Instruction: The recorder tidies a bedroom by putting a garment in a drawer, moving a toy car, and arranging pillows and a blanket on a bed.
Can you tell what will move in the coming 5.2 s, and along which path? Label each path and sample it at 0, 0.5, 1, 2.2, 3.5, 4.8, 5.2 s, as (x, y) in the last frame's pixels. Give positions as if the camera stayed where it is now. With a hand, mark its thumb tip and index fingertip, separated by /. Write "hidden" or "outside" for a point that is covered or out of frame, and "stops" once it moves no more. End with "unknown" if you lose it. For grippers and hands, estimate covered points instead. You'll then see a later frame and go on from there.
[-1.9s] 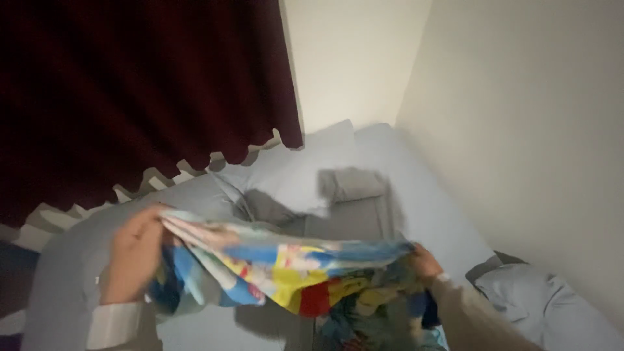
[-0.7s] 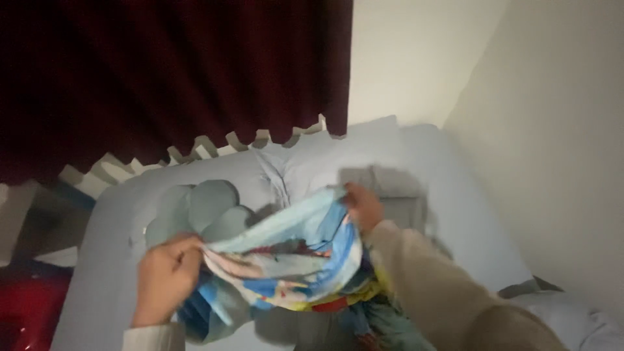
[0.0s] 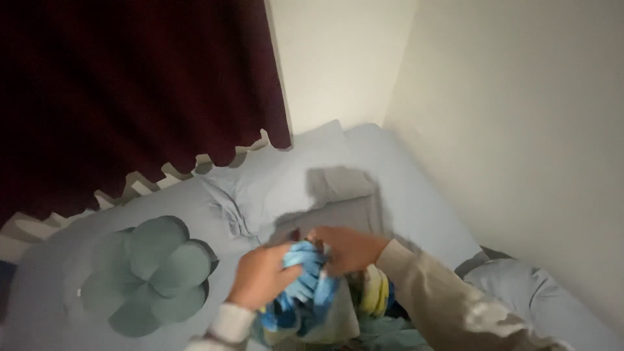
colorful cartoon-print blanket: (320, 297) (297, 306) (275, 268) (280, 251) (319, 254) (256, 233) (268, 235)
left hand: (298, 269)/(298, 254) (263, 314)/(268, 292) (112, 262)/(100, 274) (163, 223)/(154, 238) (302, 216)/(296, 204) outside (34, 191)/(27, 192)
right hand: (319, 269)/(313, 251) (304, 259)/(287, 234) (344, 206)/(344, 197) (334, 220)/(337, 207) (318, 193)/(321, 196) (396, 113)/(403, 104) (391, 148)/(397, 136)

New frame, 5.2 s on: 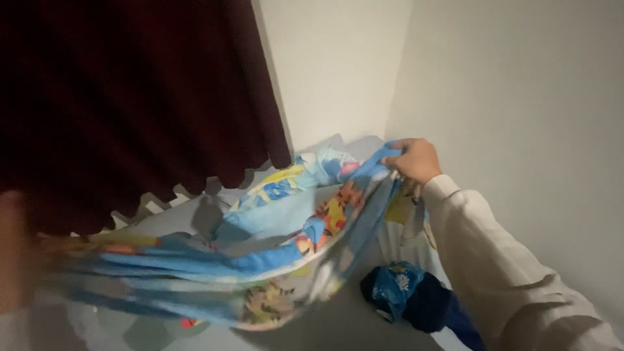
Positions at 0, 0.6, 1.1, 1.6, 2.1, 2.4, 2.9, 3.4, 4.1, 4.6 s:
colorful cartoon-print blanket: (273, 244) (319, 193) (334, 199) (332, 203) (339, 201) (332, 207) (323, 195) (310, 192) (329, 198) (328, 200)
left hand: (47, 205)/(38, 206) (352, 205)/(355, 204) (324, 225)/(334, 219) (301, 239)/(306, 246) (315, 223)/(324, 219) (293, 217)/(287, 208) (363, 220)/(367, 207) (318, 209)/(317, 216) (331, 228)/(330, 216) (308, 227)/(310, 225)
right hand: (385, 160)/(390, 149) (369, 210)/(347, 193) (395, 218)/(384, 208) (393, 189)/(393, 190) (347, 261)/(350, 248) (365, 216)/(366, 224) (355, 189)/(360, 198) (364, 216)/(348, 205) (388, 217)/(387, 205) (376, 227)/(365, 217)

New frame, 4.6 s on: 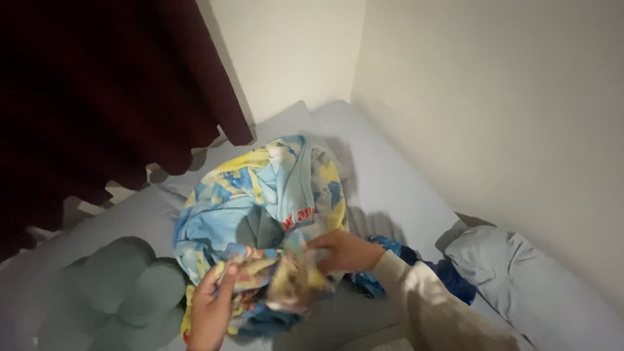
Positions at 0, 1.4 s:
colorful cartoon-print blanket: (261, 229) (242, 223)
left hand: (235, 270)/(242, 261) (267, 224)/(276, 217)
right hand: (319, 261)/(307, 245) (280, 217)/(273, 209)

